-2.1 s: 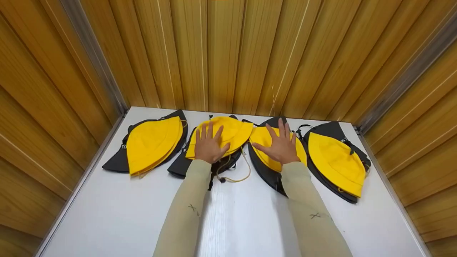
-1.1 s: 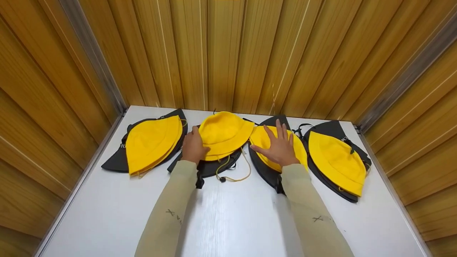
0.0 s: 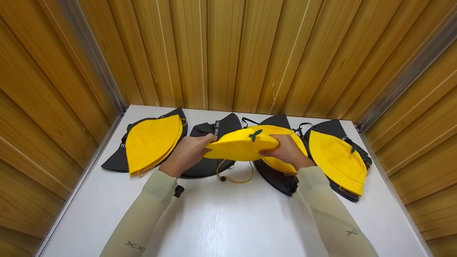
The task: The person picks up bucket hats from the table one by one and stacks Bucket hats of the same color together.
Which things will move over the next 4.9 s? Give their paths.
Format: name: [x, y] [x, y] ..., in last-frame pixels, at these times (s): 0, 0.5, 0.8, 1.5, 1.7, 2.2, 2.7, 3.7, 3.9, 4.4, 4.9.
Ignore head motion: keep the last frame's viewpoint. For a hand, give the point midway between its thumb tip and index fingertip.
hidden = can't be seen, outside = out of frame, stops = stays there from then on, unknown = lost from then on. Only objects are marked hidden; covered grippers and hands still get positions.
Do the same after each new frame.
yellow bucket hat: [240, 144] [239, 140] [229, 132] [196, 126] [193, 134] [193, 172] [194, 197] [197, 205] [202, 205] stops
left hand: [218, 149] [204, 145] [187, 139] [145, 126] [143, 134] [153, 171] [157, 196] [175, 200] [201, 201] [214, 207] unknown
right hand: [263, 149] [274, 146] [274, 139] [256, 136] [251, 143] [243, 179] [239, 197] [240, 201] [252, 186] [296, 151] [300, 159]

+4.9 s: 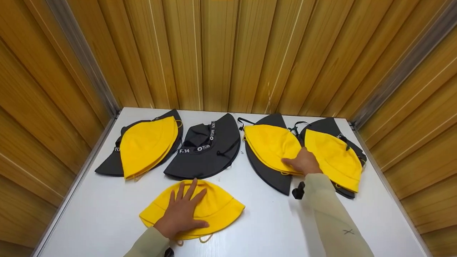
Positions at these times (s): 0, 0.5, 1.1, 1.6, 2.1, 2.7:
yellow bucket hat: [273, 148] [276, 147] [275, 142] [275, 131] [270, 136] [260, 132]
right hand: [296, 158] [299, 153] [293, 151] [293, 144] [286, 146] [286, 141]

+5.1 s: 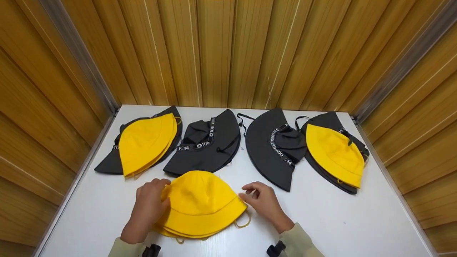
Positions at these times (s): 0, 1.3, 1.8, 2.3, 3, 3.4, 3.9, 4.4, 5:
yellow bucket hat: [335, 153] [335, 153] [333, 151] [331, 145] [301, 138] [269, 155] [252, 170] [240, 154] [210, 156]
right hand: [245, 195] [354, 159] [354, 165] [352, 153] [325, 148] [298, 162] [280, 173] [282, 159] [265, 166]

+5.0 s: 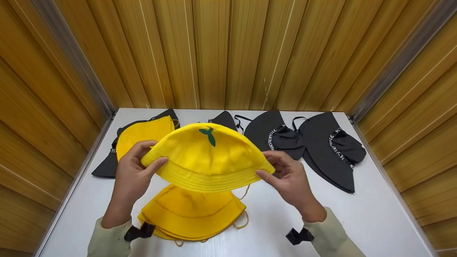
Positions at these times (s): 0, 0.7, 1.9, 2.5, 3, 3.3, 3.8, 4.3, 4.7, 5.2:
yellow bucket hat: [207, 157] [194, 201] [188, 200] stops
yellow bucket hat: [141, 138] [141, 138] [141, 138] [146, 144] [150, 141] [152, 135] [164, 118] [199, 121] [214, 137] [206, 129]
left hand: [168, 154] [162, 197] [136, 161] [127, 163] [142, 154] [145, 144] [157, 135] [181, 141] [189, 147] [175, 136]
right hand: [263, 167] [236, 198] [207, 214] unknown

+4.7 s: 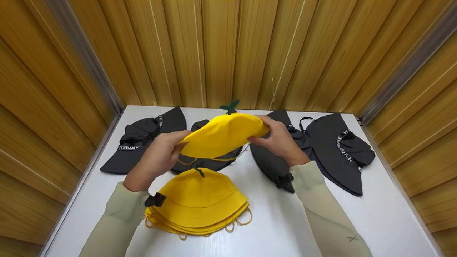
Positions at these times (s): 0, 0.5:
yellow bucket hat: [223, 135] [216, 127]
left hand: [196, 145] [182, 133]

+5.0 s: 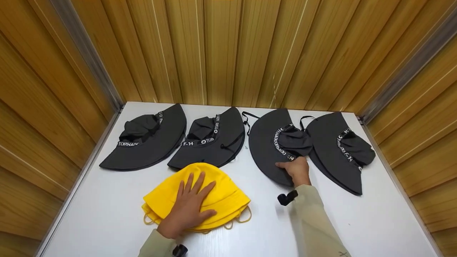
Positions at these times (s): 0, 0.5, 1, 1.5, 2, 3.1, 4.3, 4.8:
dark gray bucket hat with lettered band: [279, 146] [282, 140] [261, 135] [262, 151] [257, 152] hidden [300, 168] [305, 185]
right hand: [293, 163] [295, 151] [300, 155] [299, 170] [304, 158] [319, 153] [341, 166] [353, 181]

